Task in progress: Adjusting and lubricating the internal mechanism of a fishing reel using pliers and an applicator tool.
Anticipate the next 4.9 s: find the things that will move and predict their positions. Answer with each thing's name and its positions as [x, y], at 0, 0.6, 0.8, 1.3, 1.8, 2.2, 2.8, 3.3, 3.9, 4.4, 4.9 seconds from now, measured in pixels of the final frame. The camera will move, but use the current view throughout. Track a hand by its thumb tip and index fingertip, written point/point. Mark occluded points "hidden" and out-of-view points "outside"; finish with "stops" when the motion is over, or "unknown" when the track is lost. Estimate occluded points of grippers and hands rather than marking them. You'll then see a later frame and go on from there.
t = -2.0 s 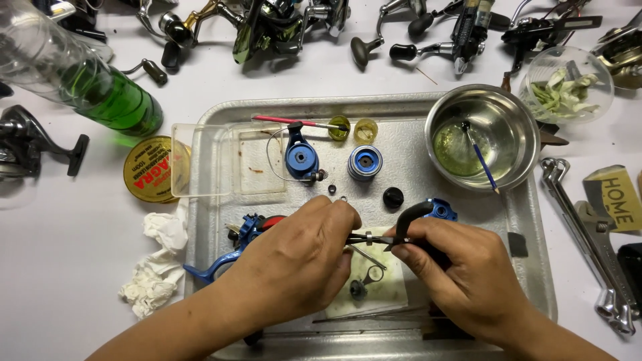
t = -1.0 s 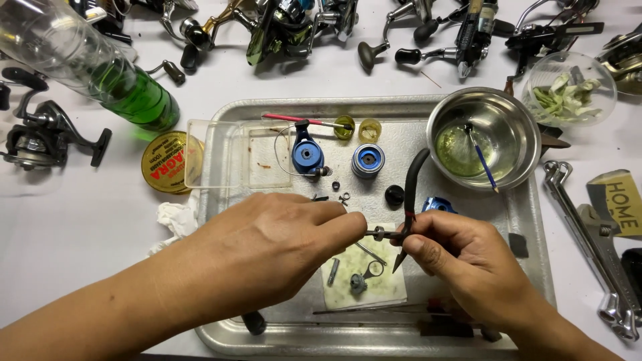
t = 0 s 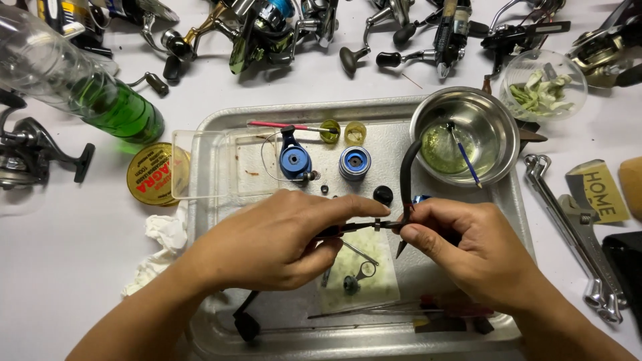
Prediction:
red-handled needle-nose pliers: [336, 230] [336, 237] [341, 239] [346, 237] [350, 235] [363, 231] [364, 226] [336, 234] [320, 260] [318, 275] [324, 257]
black-handled pliers: [407, 213] [403, 217] [405, 219] [406, 221] [403, 221] [402, 219] [404, 218] [405, 217] [398, 227] [381, 205] [350, 163]
small metal ball bearing: [377, 225] [373, 231] [377, 233] [380, 235] [373, 232] [374, 230] [374, 227] [375, 229] [370, 246] [359, 225] [340, 195]
left hand: [330, 242]/[386, 213] [339, 244]/[377, 222] [341, 248]/[379, 224] [341, 246]/[379, 226] [336, 240]/[364, 214] [324, 231]/[340, 229] [324, 226]/[344, 221] [335, 239]/[360, 216] [343, 275]/[384, 200] [348, 267]/[386, 190] [353, 232]/[358, 155]
right hand: [404, 229]/[407, 243] [399, 236]/[403, 240] [401, 236]/[412, 251] [401, 239]/[413, 254] [397, 240]/[405, 247] [397, 235]/[401, 253] [398, 233]/[396, 243] [400, 233]/[411, 242] [396, 247]/[396, 248] [396, 228]/[417, 185] [368, 269]/[376, 246]

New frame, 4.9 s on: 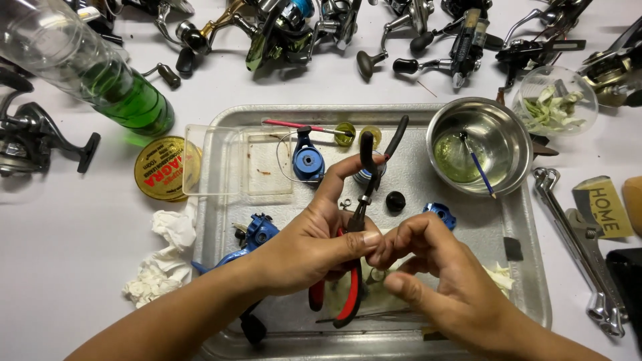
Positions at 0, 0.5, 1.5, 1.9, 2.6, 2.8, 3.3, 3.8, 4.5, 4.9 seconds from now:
red-handled needle-nose pliers: [346, 263] [363, 272] [366, 286] [368, 287] [371, 290] [369, 286] hidden hidden [375, 234] [369, 304]
black-handled pliers: [376, 168] [398, 191] [416, 201] [408, 200] [419, 199] [410, 197] [410, 197] [411, 200] [413, 198] [438, 212]
small metal ball bearing: [364, 201] hidden hidden hidden hidden hidden hidden hidden [388, 225] [400, 252]
left hand: [378, 239]/[382, 160] [390, 262]/[411, 201] [399, 274]/[427, 226] [378, 269]/[430, 223] [402, 272]/[427, 217] [402, 263]/[426, 214] [372, 268]/[430, 221] [377, 266]/[433, 227] [358, 264]/[434, 226] [403, 297]/[436, 235]
right hand: [388, 277]/[394, 253] [394, 230]/[366, 218] [397, 238]/[376, 240] [396, 234]/[375, 236] [406, 236]/[382, 243] [400, 227]/[375, 224] [399, 233]/[376, 226] [409, 241]/[380, 234] [393, 228]/[383, 231] [417, 255]/[384, 253]

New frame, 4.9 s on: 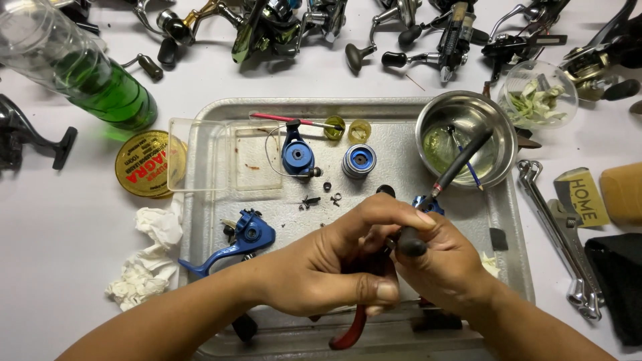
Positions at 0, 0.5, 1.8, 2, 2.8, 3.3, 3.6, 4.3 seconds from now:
red-handled needle-nose pliers: [359, 296] [361, 276] hidden hidden [368, 276] [369, 269] [371, 270] hidden
black-handled pliers: [426, 203] [410, 192] [435, 280] [437, 287] [431, 278] [430, 265] [428, 268] [410, 203]
small metal ball bearing: [389, 244] hidden hidden hidden [388, 271] [388, 264] [389, 267] hidden
left hand: [393, 288]/[425, 226] [397, 261]/[422, 215] [419, 285]/[446, 324] [422, 302]/[439, 336] [418, 289]/[439, 321] [402, 271]/[443, 305] [411, 278]/[444, 306] [358, 254]/[415, 224]
right hand: [406, 246]/[374, 245] [394, 224]/[357, 209] [388, 300]/[382, 264] [389, 302]/[380, 275] [379, 296]/[399, 291] [382, 277]/[388, 252] [382, 278]/[385, 254] [384, 252]/[404, 223]

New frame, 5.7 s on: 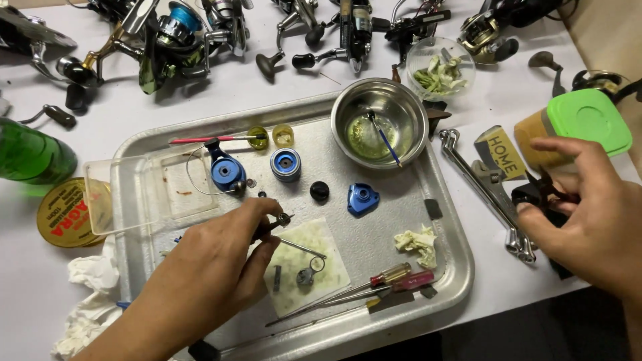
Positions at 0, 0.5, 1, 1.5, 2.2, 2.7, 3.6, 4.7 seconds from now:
red-handled needle-nose pliers: [263, 231] [277, 242] [315, 261] [343, 245] [476, 209] [476, 210] [469, 201] [469, 201]
black-handled pliers: [547, 193] [476, 198] stops
small metal ball bearing: [284, 219] [295, 225] [334, 256] hidden hidden hidden [309, 229] [315, 227]
left hand: [274, 244]/[276, 219] [289, 256]/[291, 221] [310, 273]/[323, 228] [343, 260]/[330, 251] [475, 176]/[486, 161] [466, 177]/[484, 165] [307, 232]/[318, 224] [311, 229]/[313, 238]
right hand: [521, 207]/[539, 139] [472, 208]/[473, 190] [407, 255]/[403, 220] [445, 226]/[454, 213] [584, 192]/[583, 188] [508, 194]/[524, 185] [295, 237]/[301, 230] [311, 238]/[309, 217]

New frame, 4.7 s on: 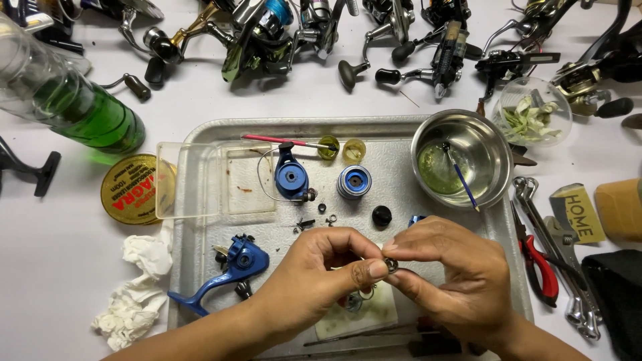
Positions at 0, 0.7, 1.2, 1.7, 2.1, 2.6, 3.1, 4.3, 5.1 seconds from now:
small metal ball bearing: [390, 265] [392, 269] [391, 266] [390, 264] [430, 243] [395, 256] [368, 267] stops
blue reel body with foot: [241, 263] [241, 263] [241, 263] [241, 263] [241, 263] [241, 263] hidden [236, 275] [274, 278]
left hand: [386, 266]/[382, 273] [385, 266]/[383, 274] [385, 266]/[381, 273] [384, 264]/[379, 271] [369, 239]/[368, 243] [290, 233]/[290, 247] [240, 191]/[258, 184] [212, 296]/[215, 274] [246, 311]/[249, 286]
right hand: [385, 276]/[387, 253] [385, 282]/[392, 260] [387, 278]/[387, 257] [384, 276]/[385, 254] [434, 251]/[422, 237] [398, 241]/[392, 226] [373, 261]/[362, 250] [392, 234]/[392, 228] [395, 251]/[392, 242]

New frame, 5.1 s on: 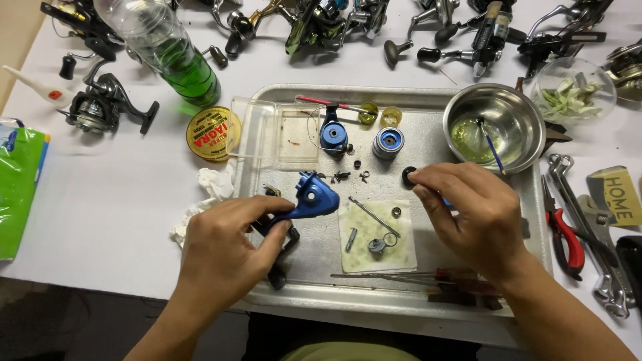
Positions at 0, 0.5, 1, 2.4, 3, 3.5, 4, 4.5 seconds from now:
blue reel body with foot: [311, 200] [366, 214] [366, 220] [390, 212] [393, 209] [381, 210] [310, 225] [292, 225]
left hand: [286, 224]/[290, 205] [339, 235]/[346, 219] [336, 239]/[343, 222] [353, 184]/[354, 157] [364, 236]/[348, 177] [377, 245]/[372, 194] [299, 250]/[310, 200] [279, 246]/[291, 196]
right hand: [414, 186]/[412, 179] [374, 248]/[376, 233] [394, 249]/[395, 212] [410, 201]/[414, 211] [414, 201]/[413, 204] [405, 219]/[407, 211] [447, 173]/[448, 168] [353, 244]/[355, 241]

